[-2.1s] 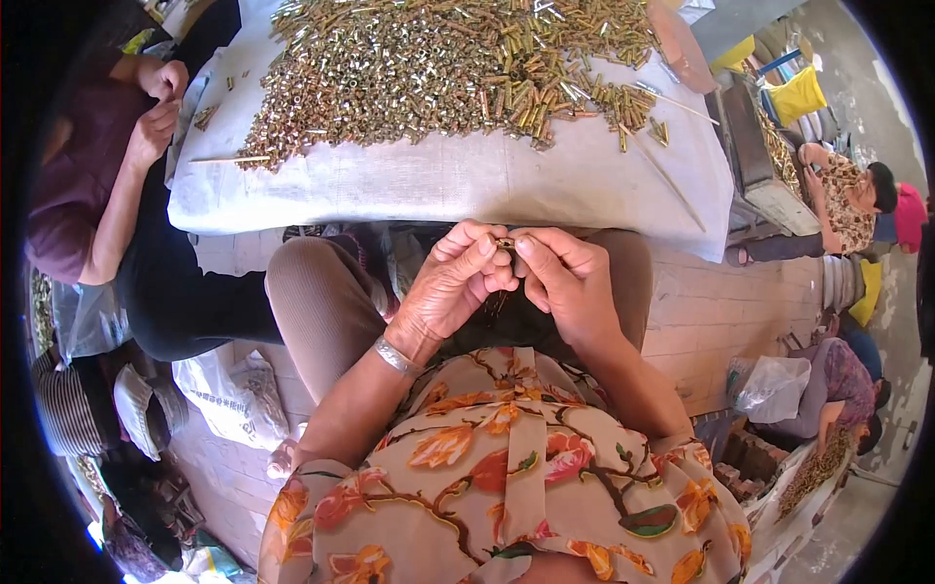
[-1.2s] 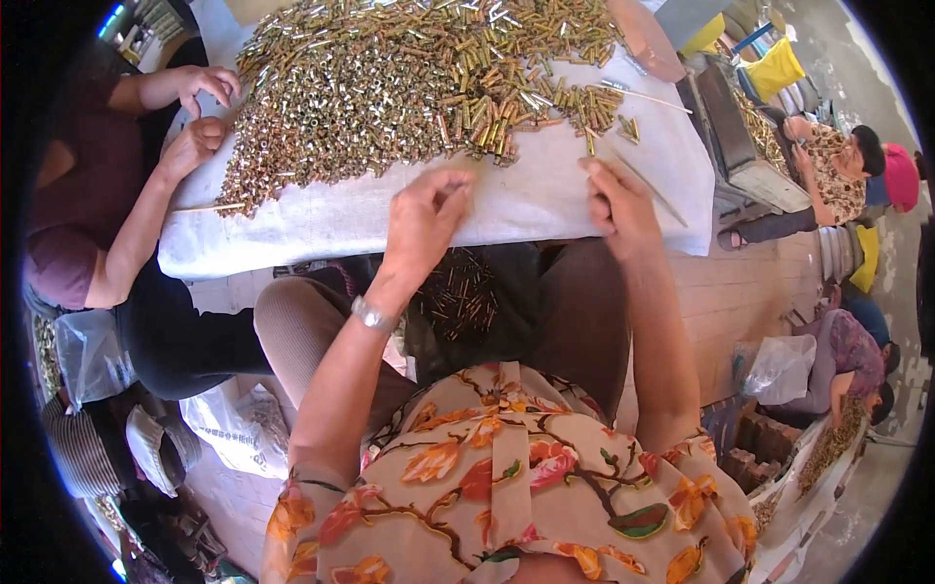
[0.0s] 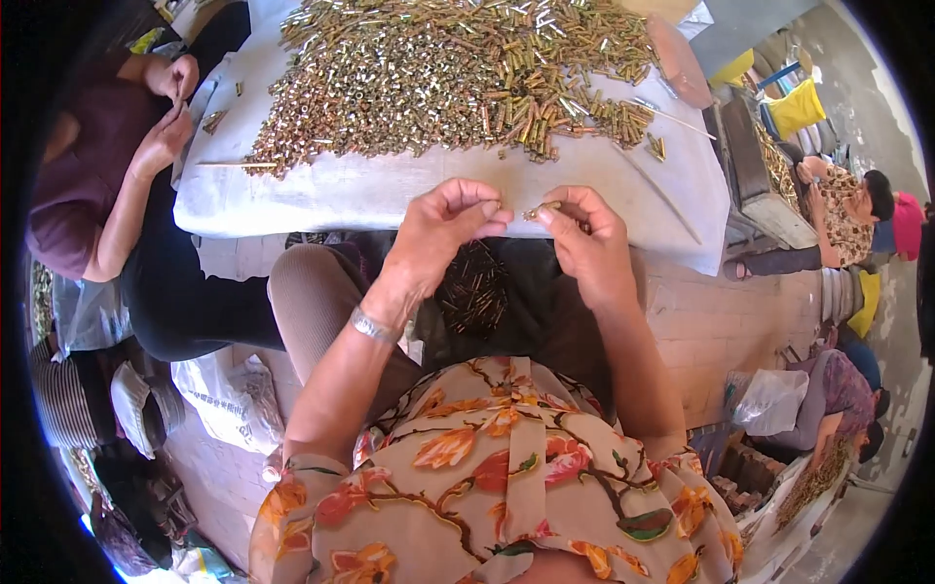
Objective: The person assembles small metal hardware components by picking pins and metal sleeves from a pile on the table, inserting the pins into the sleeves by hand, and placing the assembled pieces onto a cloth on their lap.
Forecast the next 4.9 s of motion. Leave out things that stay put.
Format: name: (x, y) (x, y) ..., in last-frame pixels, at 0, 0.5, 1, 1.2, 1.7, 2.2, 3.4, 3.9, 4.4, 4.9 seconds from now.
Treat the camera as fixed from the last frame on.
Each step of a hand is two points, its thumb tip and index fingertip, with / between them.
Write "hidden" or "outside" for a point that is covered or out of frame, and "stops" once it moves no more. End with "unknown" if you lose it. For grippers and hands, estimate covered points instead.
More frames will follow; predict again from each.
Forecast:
brass metal sleeve: (542, 210) (513, 234) (507, 238) (509, 243) (502, 284) hidden hidden hidden hidden hidden
brass metal sleeve: hidden hidden hidden hidden hidden hidden (522, 206) (511, 222) (501, 268) (496, 261)
left hand: (491, 204)/(497, 196) (480, 244)/(486, 223) (483, 246)/(482, 220) (483, 252)/(483, 225) (491, 281)/(504, 269) (506, 162)/(497, 149) (472, 215)/(477, 202) (476, 229)/(481, 214) (487, 266)/(501, 252) (471, 257)/(486, 250)
right hand: (547, 214)/(548, 202) (518, 239)/(526, 223) (520, 244)/(526, 227) (519, 249)/(527, 232) (525, 271)/(512, 268) (569, 150)/(559, 156) (528, 204)/(530, 191) (516, 230)/(519, 213) (521, 260)/(505, 254) (521, 253)/(504, 255)

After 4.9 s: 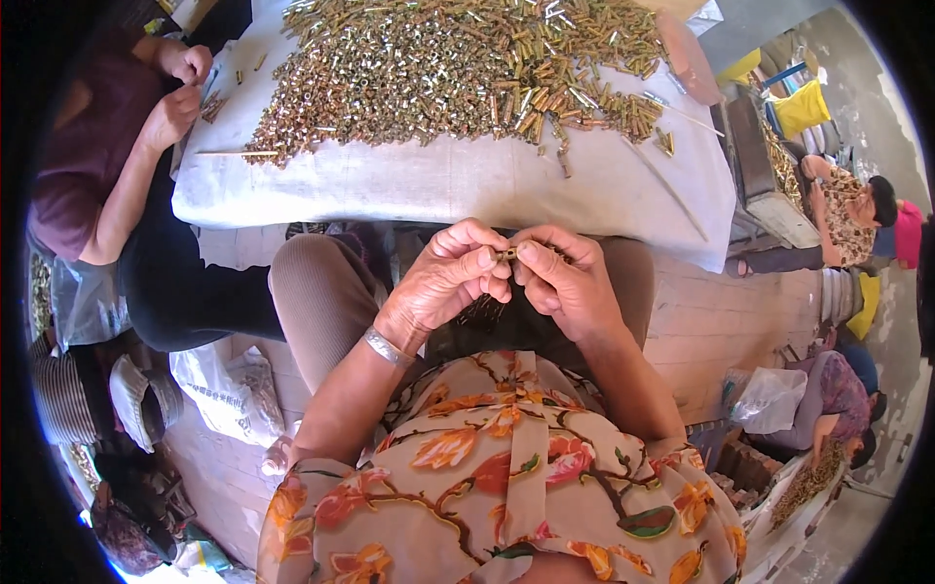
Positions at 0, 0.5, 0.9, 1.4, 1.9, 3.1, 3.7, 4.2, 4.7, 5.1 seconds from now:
brass metal sleeve: (565, 166) (565, 166) (565, 166) (565, 166) (578, 169) (512, 230) (510, 230) (505, 280) (500, 247) (494, 240)
left hand: (481, 250)/(497, 243) (472, 247)/(489, 242) (470, 240)/(492, 234) (467, 233)/(490, 219) (540, 157)/(537, 145) (489, 232)/(496, 221) (489, 235)/(491, 223) (492, 283)/(504, 272) (471, 241)/(493, 234) (474, 237)/(490, 231)
right hand: (532, 247)/(515, 249) (522, 240)/(509, 244) (518, 237)/(506, 248) (524, 236)/(512, 254) (567, 158)/(573, 154) (526, 238)/(522, 224) (526, 236)/(523, 221) (525, 270)/(511, 274) (524, 244)/(509, 244) (518, 236)/(503, 240)

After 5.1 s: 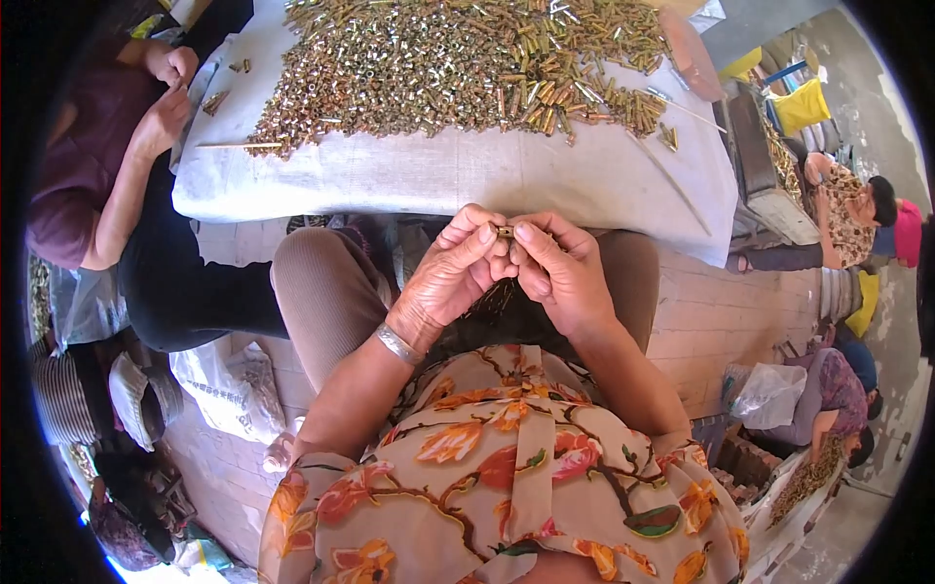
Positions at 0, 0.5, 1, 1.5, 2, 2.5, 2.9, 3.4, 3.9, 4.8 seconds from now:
brass metal sleeve: hidden hidden hidden (528, 197) (514, 232) (536, 225) (532, 229) (527, 234) (527, 274) hidden
left hand: (483, 230)/(499, 224) (486, 182)/(478, 170) (477, 143)/(476, 129) (488, 196)/(496, 189) (499, 232)/(506, 221) (498, 236)/(505, 221) (498, 238)/(505, 221) (506, 242)/(511, 226) (511, 271)/(520, 259) (501, 142)/(494, 131)
right hand: (527, 228)/(512, 233) (512, 259)/(505, 229) (496, 108)/(506, 104) (538, 210)/(529, 185) (542, 233)/(530, 212) (542, 233)/(546, 211) (543, 235)/(545, 218) (542, 246)/(545, 229) (549, 255)/(531, 258) (563, 127)/(571, 124)

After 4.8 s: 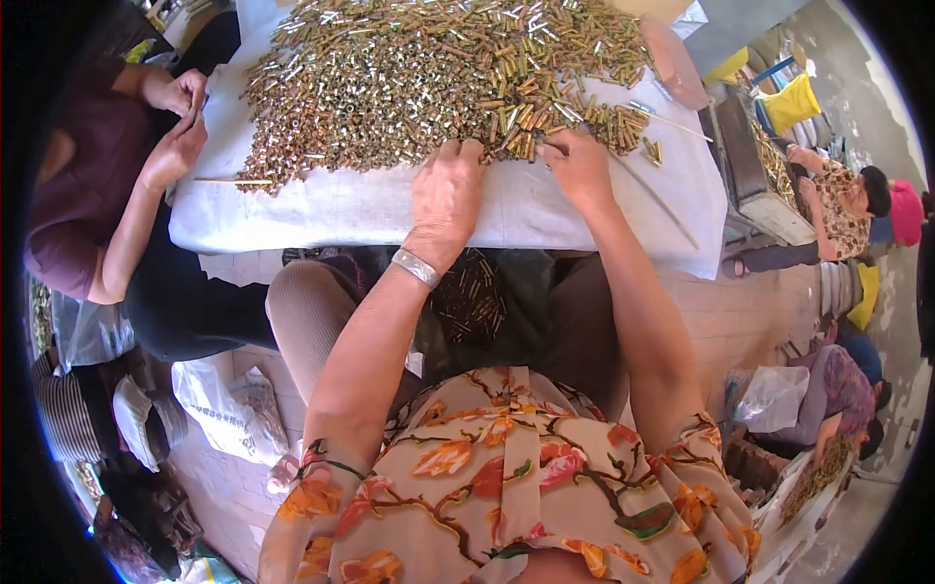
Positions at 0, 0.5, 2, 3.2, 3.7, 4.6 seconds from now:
brass metal sleeve: hidden (525, 179) (503, 251) hidden hidden hidden
brass metal sleeve: hidden hidden (537, 161) (537, 161) (528, 166) (504, 243)
left hand: (480, 169)/(473, 158) (463, 201)/(462, 184) (476, 259)/(481, 243) (473, 183)/(475, 173) (473, 179)/(472, 169) (476, 240)/(488, 230)
right hand: (543, 148)/(551, 144) (526, 186)/(528, 172) (523, 261)/(513, 244) (536, 177)/(531, 192) (540, 178)/(546, 170) (524, 245)/(517, 229)

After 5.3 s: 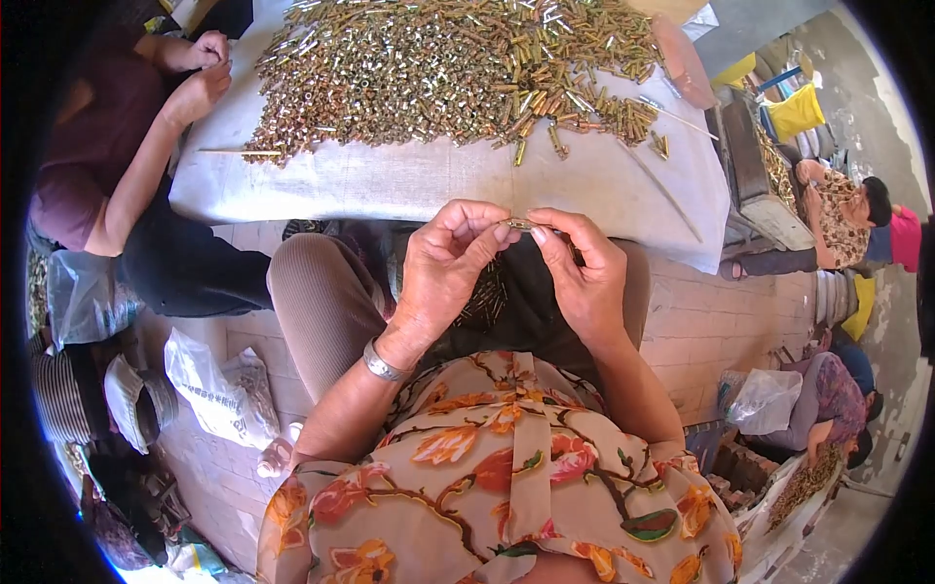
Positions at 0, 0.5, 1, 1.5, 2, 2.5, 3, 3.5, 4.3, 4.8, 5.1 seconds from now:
brass metal sleeve: (519, 223) (524, 234) (524, 278) (518, 263) (507, 252) (512, 260) (509, 262) hidden hidden hidden hidden
brass metal sleeve: (519, 153) (519, 153) (519, 153) (519, 153) (519, 153) (519, 153) (519, 153) (519, 153) (533, 214) (516, 234) (516, 235)
left hand: (501, 229)/(502, 214) (505, 240)/(509, 225) (507, 281)/(517, 269) (491, 260)/(502, 254) (482, 248)/(494, 242) (486, 259)/(494, 253) (489, 259)/(502, 245) (490, 191)/(490, 188) (493, 210)/(502, 208) (492, 238)/(496, 221) (498, 243)/(499, 225)
right hand: (540, 233)/(540, 216) (545, 246)/(541, 224) (546, 266)/(526, 261) (540, 253)/(518, 255) (530, 249)/(511, 246) (530, 247)/(513, 252) (526, 253)/(512, 258) (548, 183)/(536, 193) (542, 224)/(529, 214) (532, 247)/(528, 231) (535, 243)/(532, 225)

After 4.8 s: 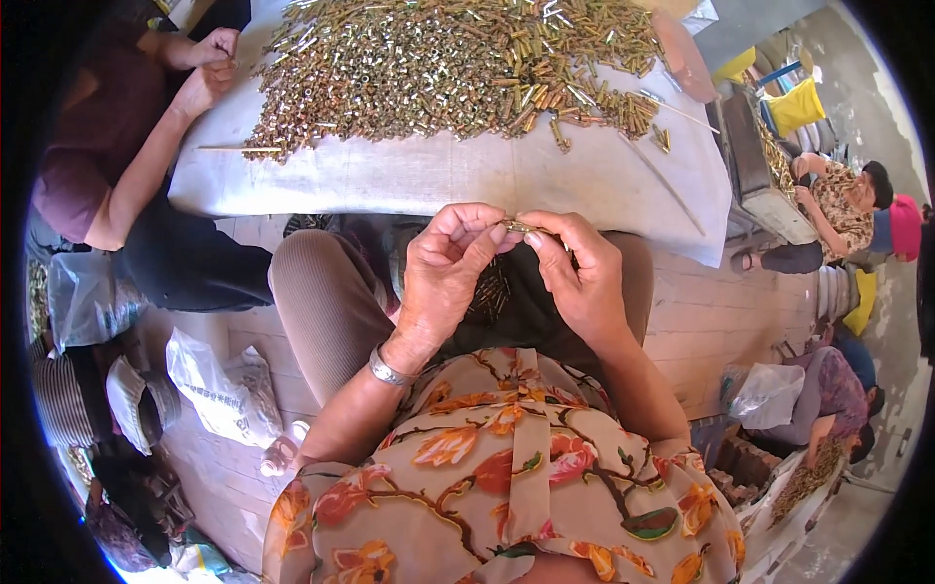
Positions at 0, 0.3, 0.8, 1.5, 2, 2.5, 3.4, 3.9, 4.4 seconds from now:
brass metal sleeve: (557, 133) (557, 133) (557, 133) (557, 133) (558, 127) (546, 192) (516, 232) (501, 247) (512, 218)
bunch of assembled brass sleeves: hidden hidden hidden hidden hidden (584, 202) (567, 248) (552, 245) (535, 248)
left hand: (496, 232)/(499, 214) (501, 236)/(502, 218) (500, 237)/(506, 218) (499, 231)/(512, 223) (499, 137)/(502, 132) (499, 205)/(504, 191) (497, 241)/(492, 215) (483, 246)/(500, 239) (490, 234)/(490, 217)
right hand: (535, 240)/(532, 224) (539, 236)/(535, 217) (540, 240)/(531, 221) (548, 231)/(529, 236) (552, 136)/(560, 126) (548, 194)/(542, 177) (532, 238)/(529, 223) (527, 236)/(515, 240) (580, 193)/(515, 203)

